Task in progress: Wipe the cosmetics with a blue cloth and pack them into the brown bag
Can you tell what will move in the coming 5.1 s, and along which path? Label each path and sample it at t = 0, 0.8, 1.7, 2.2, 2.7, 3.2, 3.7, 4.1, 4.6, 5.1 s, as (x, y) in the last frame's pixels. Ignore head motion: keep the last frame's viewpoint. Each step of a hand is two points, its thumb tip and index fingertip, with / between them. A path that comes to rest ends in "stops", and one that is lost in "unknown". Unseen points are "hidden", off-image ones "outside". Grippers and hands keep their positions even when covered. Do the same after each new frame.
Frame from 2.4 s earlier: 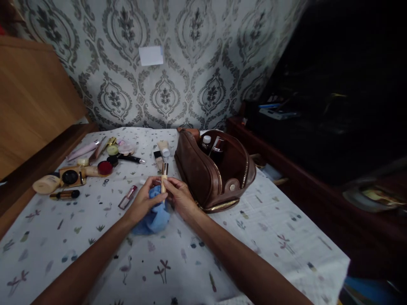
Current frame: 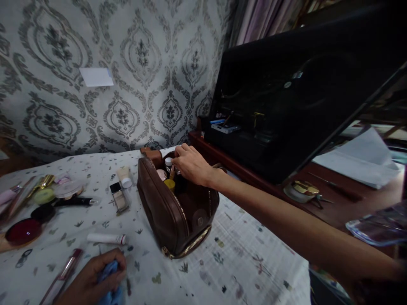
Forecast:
blue cloth: (111, 284) (107, 291) outside outside outside outside (77, 302) (75, 289) (60, 254) (45, 212)
left hand: (125, 270)/(122, 277) (129, 272)/(121, 276) (126, 271)/(121, 276) (123, 273)/(121, 274) (121, 275)/(121, 274) (116, 271)/(115, 272) (84, 256)/(85, 256) (63, 268)/(76, 258) (31, 248)/(40, 242) (51, 188)/(48, 184)
right hand: (176, 164)/(177, 167) (177, 162)/(177, 163) (172, 169)/(171, 166) (170, 168)/(171, 165) (170, 168)/(169, 163) (159, 165)/(158, 164) (87, 287)/(87, 273) (101, 271)/(81, 268) (103, 260)/(89, 256) (102, 258)/(89, 258)

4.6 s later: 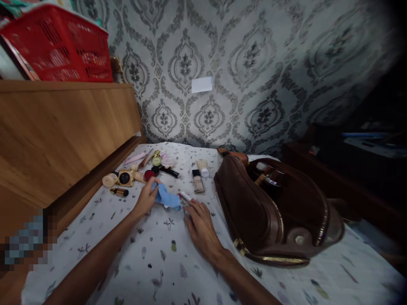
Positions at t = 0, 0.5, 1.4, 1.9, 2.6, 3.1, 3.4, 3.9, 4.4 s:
blue cloth: (167, 197) (157, 171) (159, 172) (162, 232) (187, 226) (162, 215) (188, 224) (161, 217) (185, 235)
pink and white tube: (167, 159) (167, 159) (171, 154) (181, 214) (167, 210) (177, 221) (186, 231) (175, 226) (192, 226)
left hand: (158, 186)/(160, 186) (162, 158)/(161, 155) (170, 158)/(171, 153) (179, 217)/(179, 203) (187, 228)/(191, 226) (163, 207)/(164, 209) (184, 225)/(189, 217) (170, 212)/(166, 214) (186, 234)/(193, 223)
right hand: (189, 217)/(181, 209) (190, 215)/(183, 210) (193, 216)/(185, 209) (190, 228)/(188, 216) (186, 232)/(185, 226) (186, 231)/(185, 224) (187, 232)/(183, 229) (184, 236)/(183, 226) (188, 228)/(190, 229)

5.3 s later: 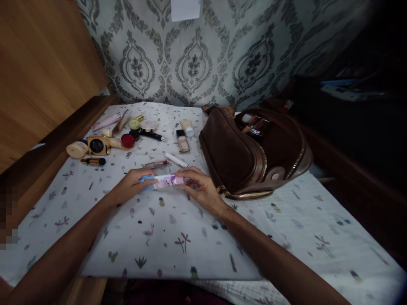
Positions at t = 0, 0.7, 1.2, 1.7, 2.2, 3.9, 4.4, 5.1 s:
blue cloth: (147, 180) (150, 185) (156, 187) (161, 188) (151, 189) hidden hidden (151, 189)
pink and white tube: (168, 180) (172, 185) (173, 176) (175, 187) (234, 150) (244, 124) stops
left hand: (158, 179)/(156, 184) (162, 184)/(160, 188) (156, 181)/(161, 178) (172, 192)/(174, 184) (164, 179)/(158, 187) unknown
right hand: (179, 185)/(174, 177) (182, 174)/(188, 189) (182, 178)/(184, 172) (179, 197)/(175, 183) (270, 159)/(264, 140) (249, 116)/(247, 115) (231, 158)/(231, 160) (201, 181)/(204, 185)

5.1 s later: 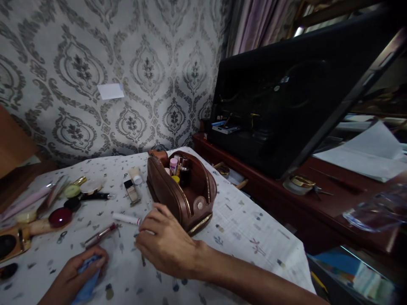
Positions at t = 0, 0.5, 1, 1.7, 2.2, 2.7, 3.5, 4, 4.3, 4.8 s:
blue cloth: (87, 280) (96, 254) (110, 245) (127, 234) (165, 201) (149, 220) (114, 239) (105, 241) (114, 220) (126, 204)
slim white cosmetic stick: (127, 219) (127, 219) (127, 221) hidden hidden hidden (129, 226) (124, 236) (130, 233) (136, 227)
left hand: (105, 256)/(106, 264) (108, 241)/(109, 236) (118, 228)/(122, 219) (132, 226)/(138, 214) (163, 206)/(185, 194) (150, 211)/(153, 194) (118, 222)/(119, 229) (107, 219)/(109, 225) (120, 202)/(118, 203) (137, 187)/(125, 185)
right hand: (136, 243)/(142, 244) (127, 248)/(127, 237) (138, 233)/(131, 220) (135, 236)/(134, 231) unknown

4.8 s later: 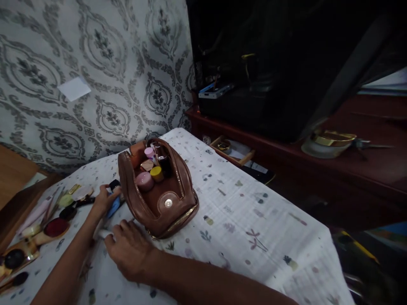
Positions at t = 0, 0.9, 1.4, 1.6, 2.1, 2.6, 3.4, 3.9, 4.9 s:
blue cloth: (114, 206) (109, 208) (100, 224) (103, 228) (103, 235) (64, 244) (79, 252) (86, 248) (82, 238)
slim white cosmetic stick: (106, 235) (102, 237) (106, 250) stops
foundation bottle with black cap: (115, 186) (110, 192) (104, 210) (108, 215) (107, 218) (111, 222) (103, 237) (101, 228) (92, 243)
left hand: (121, 187)/(111, 186) (115, 190)/(112, 189) (107, 214)/(103, 207) (108, 219)/(106, 209) (106, 229)/(107, 210) (59, 235)/(63, 225) (70, 227)/(86, 218) (77, 224)/(93, 220) (94, 218)/(95, 217)
right hand: (117, 253)/(113, 243) (118, 241)/(113, 239) (113, 235)/(111, 219) (109, 233)/(112, 217) (96, 227)/(104, 211) (105, 229)/(106, 218) (106, 243)/(91, 230) (90, 237)/(97, 227) (87, 257)/(89, 233)

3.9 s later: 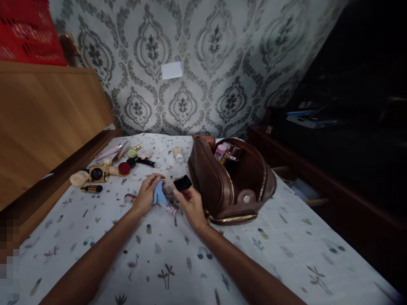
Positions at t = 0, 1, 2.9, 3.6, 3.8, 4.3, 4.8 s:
blue cloth: (160, 195) (156, 186) hidden (157, 186) (154, 194) (147, 201) (168, 204)
foundation bottle with black cap: (177, 187) (171, 194) (174, 194) (175, 188) (178, 187) (172, 181) (172, 181)
cream tube with white cap: (178, 154) hidden hidden (170, 163) (169, 170) (173, 190) (174, 194)
right hand: (172, 190)/(171, 185) (169, 202)/(173, 187) (168, 199)/(175, 185) (173, 197)/(180, 178) (177, 197)/(177, 181) (181, 185)/(178, 188) (172, 199)/(167, 194)

